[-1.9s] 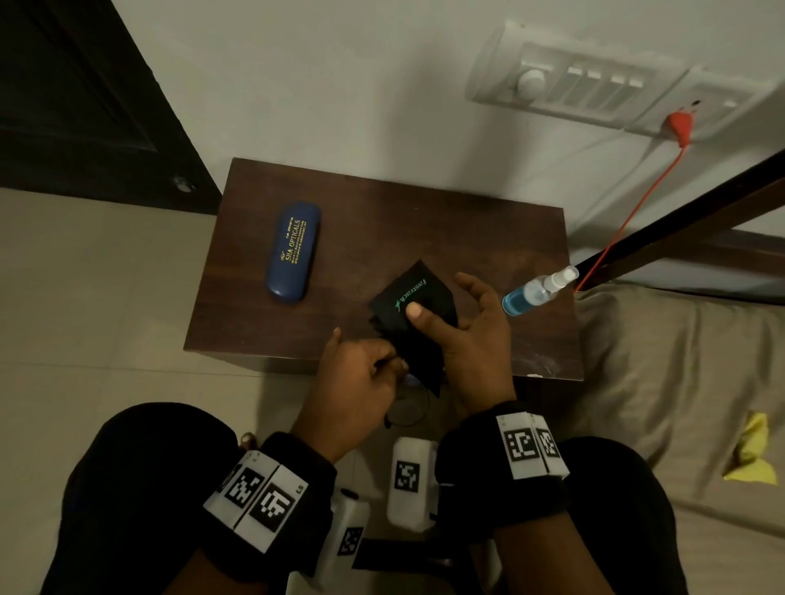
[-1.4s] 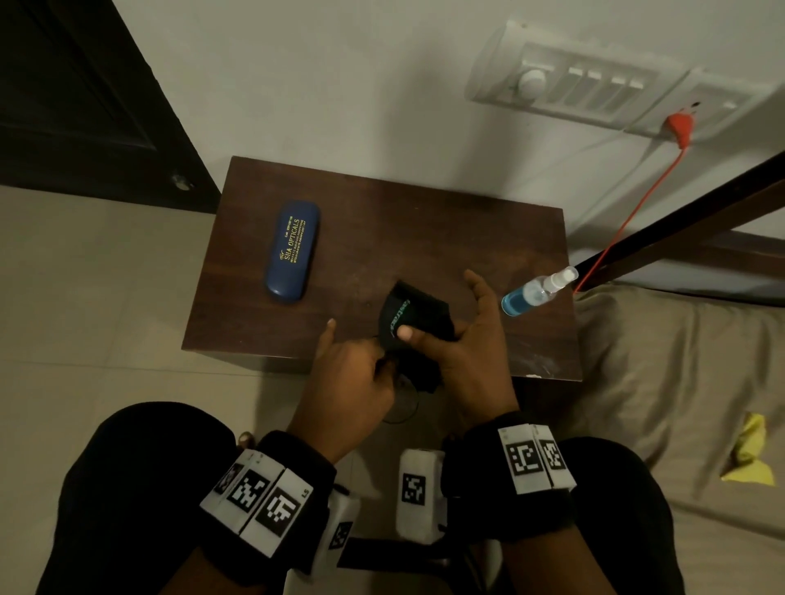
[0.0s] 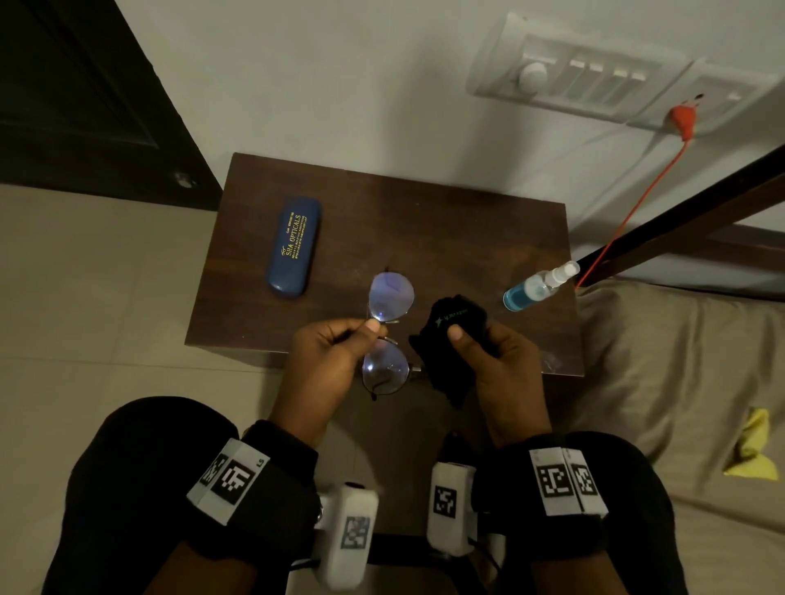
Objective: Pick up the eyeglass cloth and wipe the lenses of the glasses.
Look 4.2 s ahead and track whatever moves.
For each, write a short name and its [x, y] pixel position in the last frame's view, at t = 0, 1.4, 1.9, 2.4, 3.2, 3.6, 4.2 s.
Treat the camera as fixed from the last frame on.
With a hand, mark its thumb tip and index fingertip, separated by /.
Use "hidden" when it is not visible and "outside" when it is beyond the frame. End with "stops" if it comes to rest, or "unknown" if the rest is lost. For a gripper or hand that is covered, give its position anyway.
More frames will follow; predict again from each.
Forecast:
thin metal-framed eyeglasses: [389, 331] [383, 314] [388, 311] [394, 295] [394, 297] stops
black eyeglass cloth: [450, 345] [389, 368] [395, 365] [401, 342] [404, 338] [401, 344] [410, 346]
left hand: [374, 322]/[387, 325] [372, 321]/[390, 338] [376, 317]/[392, 328] [382, 303]/[402, 309] [379, 305]/[391, 301] [379, 301]/[394, 306] [380, 303]/[397, 308]
right hand: [454, 331]/[448, 318] [383, 379]/[416, 324] [389, 372]/[419, 313] [385, 346]/[425, 288] [400, 328]/[421, 277] [391, 358]/[429, 274] [400, 353]/[444, 269]

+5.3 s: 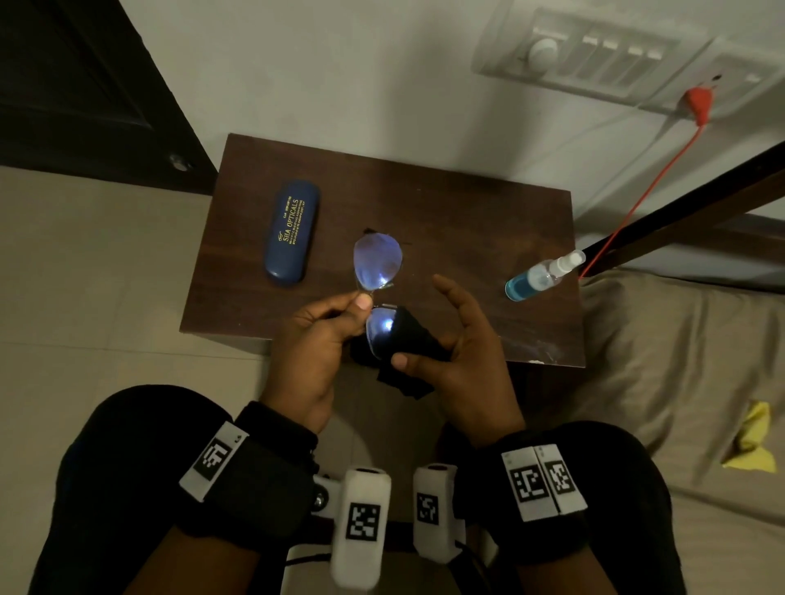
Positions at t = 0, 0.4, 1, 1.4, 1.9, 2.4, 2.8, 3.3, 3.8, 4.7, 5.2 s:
thin metal-framed eyeglasses: [378, 294] [387, 304] [390, 305] [389, 305] [394, 308] [397, 307] [396, 314] [402, 309] [401, 312] [403, 311] [407, 320]
black eyeglass cloth: [406, 350] [455, 341] [398, 316] [395, 317] [403, 321] [420, 331] [414, 329] [410, 371] [414, 366] [418, 365] [425, 362]
left hand: [364, 299]/[375, 299] [374, 318]/[376, 300] [382, 321]/[388, 296] [381, 319]/[384, 297] [383, 322]/[388, 303] [387, 321]/[387, 299] [387, 327]/[392, 308] [395, 326]/[400, 307] [398, 327]/[404, 307] [399, 326]/[404, 304] [402, 334]/[413, 316]
right hand: [398, 359]/[430, 280] [457, 308]/[452, 301] [400, 325]/[380, 310] [400, 330]/[378, 315] [415, 330]/[388, 306] [402, 322]/[386, 306] [404, 324]/[391, 319] [426, 301]/[404, 319] [424, 309]/[400, 308] [409, 323]/[401, 344] [435, 311]/[409, 318]

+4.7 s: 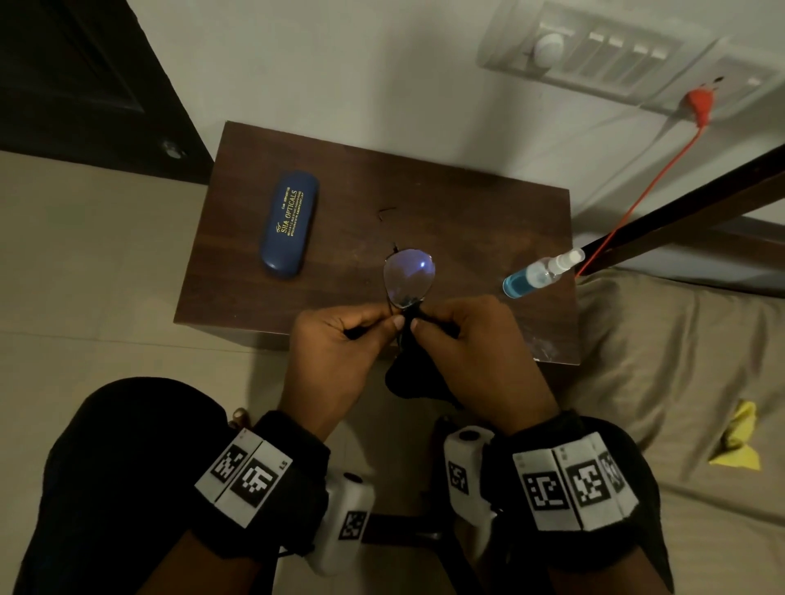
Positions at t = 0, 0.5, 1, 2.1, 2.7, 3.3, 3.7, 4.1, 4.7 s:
thin metal-framed eyeglasses: [405, 305] [408, 315] [412, 321] [416, 345] [409, 342] [416, 354] [415, 351] [407, 354] [407, 355]
black eyeglass cloth: [418, 359] [425, 357] [437, 355] [436, 311] [437, 324] [451, 342] [457, 338] [413, 340] [424, 343]
left hand: [400, 320]/[405, 298] [403, 329]/[414, 311] [408, 329]/[420, 313] [406, 349]/[408, 360] [417, 343]/[421, 346] [410, 344]/[408, 339] [390, 336]/[390, 347] [401, 342]/[402, 349] [402, 334]/[409, 329]
right hand: [411, 317]/[401, 338] [436, 306]/[410, 313] [446, 309]/[422, 313] [447, 339]/[437, 306] [432, 360]/[418, 328] [453, 347]/[444, 348] [461, 341]/[450, 338] [424, 354]/[409, 335] [423, 341]/[407, 343]

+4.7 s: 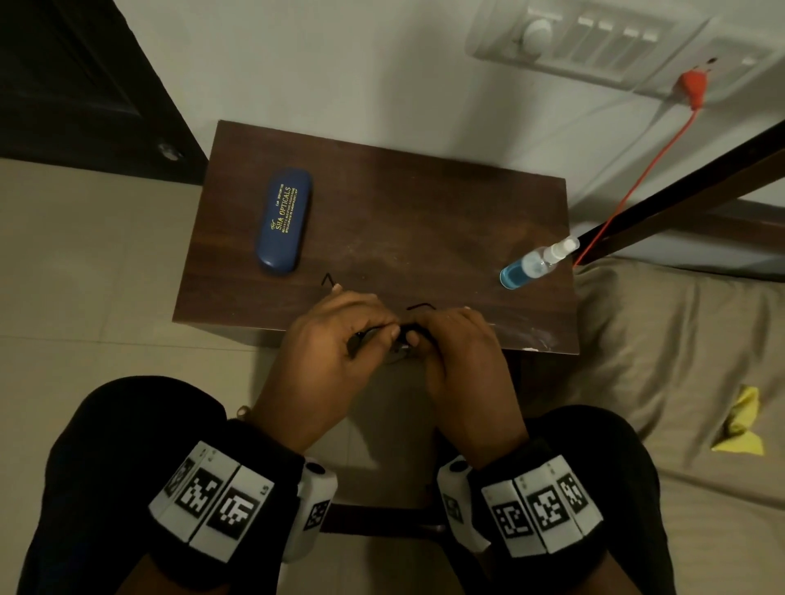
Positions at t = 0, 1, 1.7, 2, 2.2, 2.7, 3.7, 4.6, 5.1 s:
thin metal-framed eyeglasses: [400, 346] [381, 305] [377, 337] [382, 351] [392, 349] [390, 349] [335, 311] [320, 290] [326, 286]
black eyeglass cloth: [417, 334] [409, 322] [428, 326] [390, 340] [426, 332] [420, 334] [384, 341] [420, 327] [394, 317]
left hand: [393, 325]/[402, 320] [389, 331]/[399, 318] [385, 332]/[393, 335] [394, 348]/[403, 347] [401, 358]/[410, 352] [396, 358]/[409, 351] [341, 296]/[349, 306] [313, 285]/[326, 280] [327, 291]/[343, 278]
right hand: [415, 332]/[400, 335] [399, 310]/[384, 313] [424, 312]/[417, 291] [395, 339]/[384, 324] [423, 299]/[415, 286] [418, 300]/[410, 284] [396, 380]/[369, 368] [438, 329]/[437, 317] [389, 332]/[418, 318]

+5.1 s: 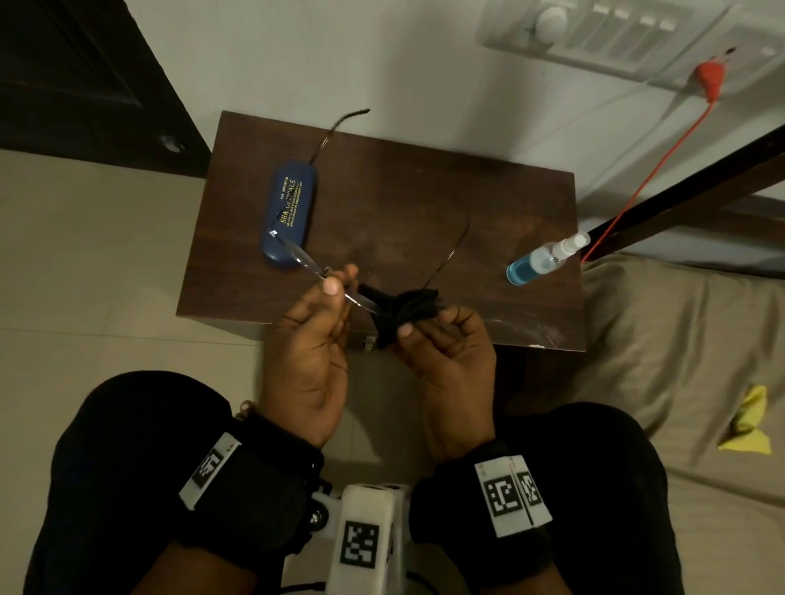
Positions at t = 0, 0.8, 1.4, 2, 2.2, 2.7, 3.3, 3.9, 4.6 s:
thin metal-framed eyeglasses: [334, 281] [341, 277] [331, 279] [329, 276] [334, 279] [329, 268] [384, 293] [389, 306] [373, 305]
black eyeglass cloth: [402, 313] [401, 303] [455, 277] [470, 295] [489, 301] [476, 311] [415, 306] [450, 314] [488, 292]
left hand: [335, 285]/[351, 273] [347, 291]/[366, 281] [327, 291]/[343, 282] [330, 287]/[348, 272] [338, 290]/[352, 282] [344, 282]/[347, 261] [399, 315]/[398, 287] [397, 330]/[396, 302] [377, 334]/[372, 306]
right hand: [397, 328]/[427, 314] [400, 325]/[447, 286] [457, 292]/[508, 259] [493, 295]/[519, 258] [514, 291]/[515, 270] [493, 312]/[489, 300] [409, 312]/[447, 289] [455, 310]/[501, 285] [500, 301]/[507, 274]

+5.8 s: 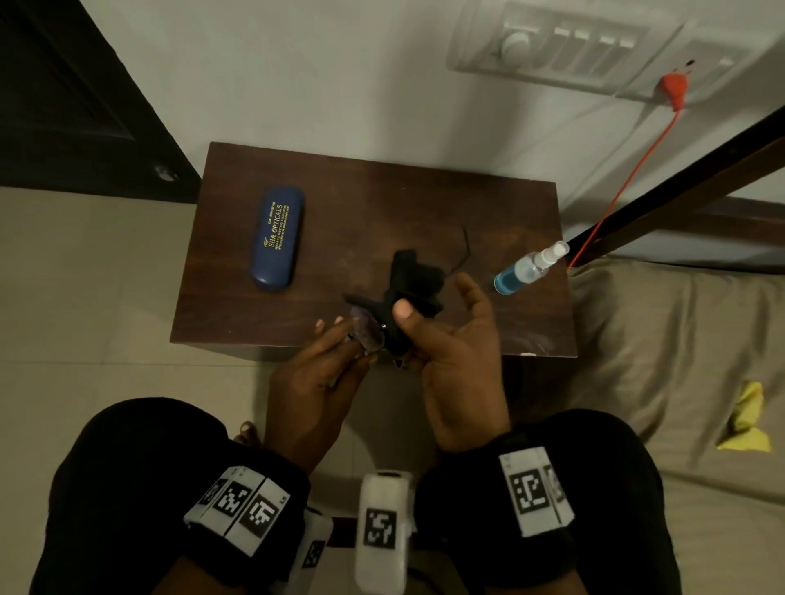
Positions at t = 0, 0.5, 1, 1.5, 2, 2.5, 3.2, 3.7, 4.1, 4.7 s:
thin metal-framed eyeglasses: [365, 336] [366, 340] [368, 348] [363, 351] [375, 365] [371, 362] [358, 354] [335, 329] [327, 317] [358, 313]
black eyeglass cloth: [406, 297] [453, 277] [511, 256] [421, 300] [403, 304] [430, 286] [484, 271] [461, 284] [459, 252] [453, 240]
left hand: [370, 356]/[370, 321] [370, 362]/[370, 331] [374, 375]/[372, 343] [366, 366]/[376, 350] [380, 382]/[389, 363] [376, 380]/[383, 361] [359, 370]/[370, 353] [337, 341]/[343, 331] [330, 315]/[336, 309] [367, 313]/[368, 309]
right hand: [402, 308]/[455, 269] [455, 284]/[514, 256] [520, 257]/[544, 238] [416, 314]/[489, 262] [393, 308]/[469, 267] [425, 288]/[503, 263] [491, 269]/[536, 254] [460, 278]/[469, 269] [455, 254]/[476, 229] [447, 261]/[446, 260]

